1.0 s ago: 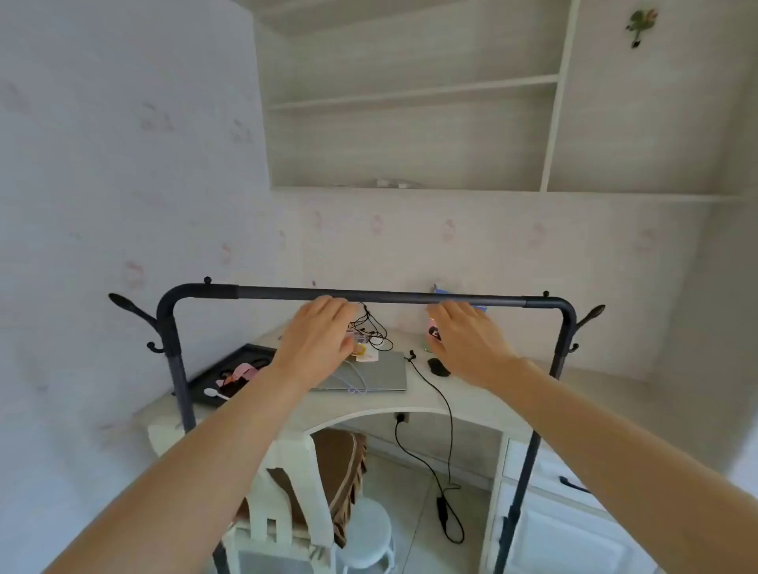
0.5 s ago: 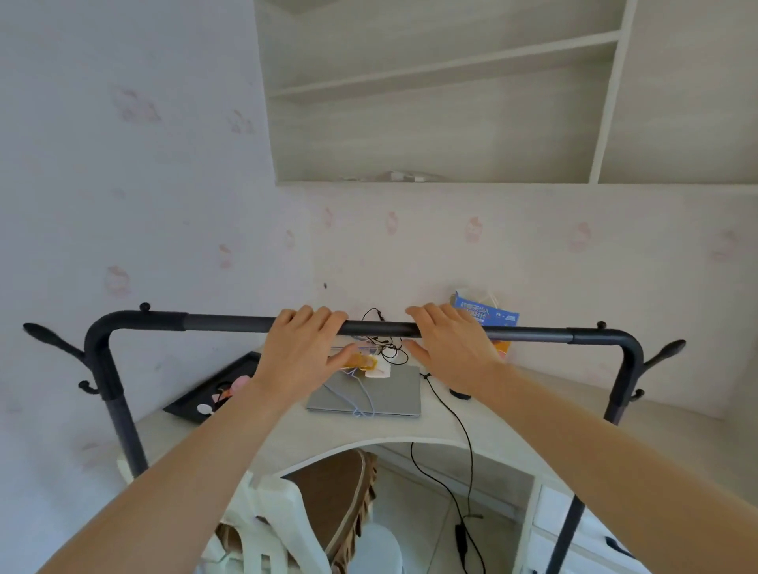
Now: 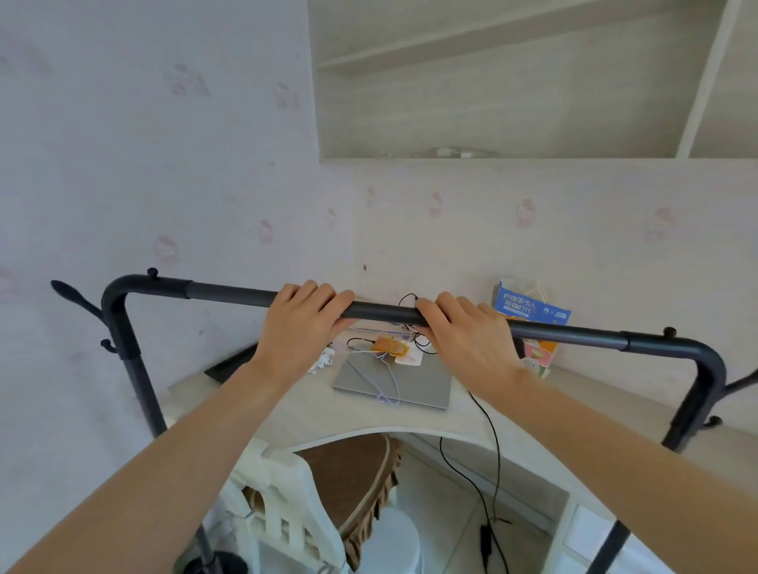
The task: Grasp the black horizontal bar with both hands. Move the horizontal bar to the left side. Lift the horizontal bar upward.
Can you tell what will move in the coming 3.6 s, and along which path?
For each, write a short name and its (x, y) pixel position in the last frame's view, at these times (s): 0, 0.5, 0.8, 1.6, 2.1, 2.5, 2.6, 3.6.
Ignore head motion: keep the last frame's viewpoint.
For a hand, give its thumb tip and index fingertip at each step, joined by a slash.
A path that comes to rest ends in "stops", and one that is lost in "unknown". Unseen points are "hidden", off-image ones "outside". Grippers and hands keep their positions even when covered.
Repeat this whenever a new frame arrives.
black metal clothes rack: (388, 314) (363, 312) (296, 332) hidden hidden hidden hidden hidden
left hand: (354, 307)/(339, 298) (320, 306)/(308, 290) (240, 330)/(228, 311) unknown
right hand: (426, 318)/(431, 307) (403, 315)/(412, 303) (343, 332)/(360, 323) unknown

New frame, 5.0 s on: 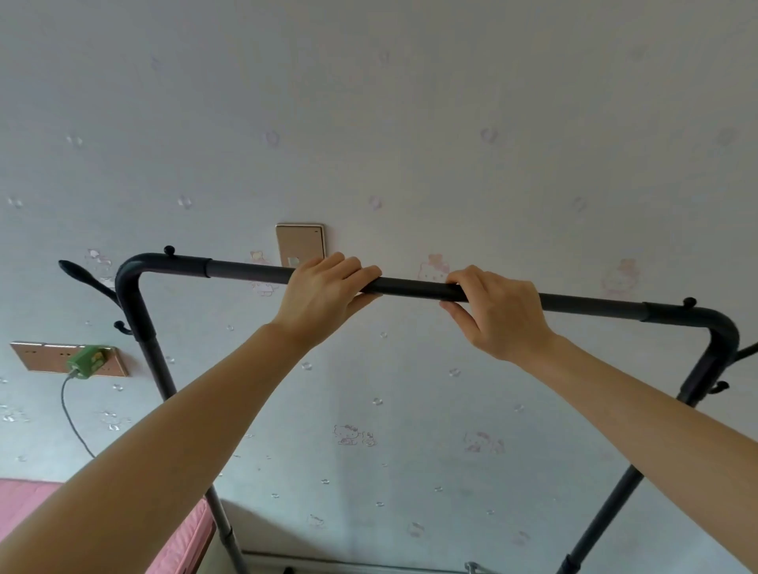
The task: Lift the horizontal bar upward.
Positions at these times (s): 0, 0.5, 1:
left hand: (378, 286)/(371, 272) (365, 293)/(357, 280) (339, 313)/(343, 267)
right hand: (446, 296)/(457, 285) (442, 306)/(447, 291) (470, 319)/(468, 275)

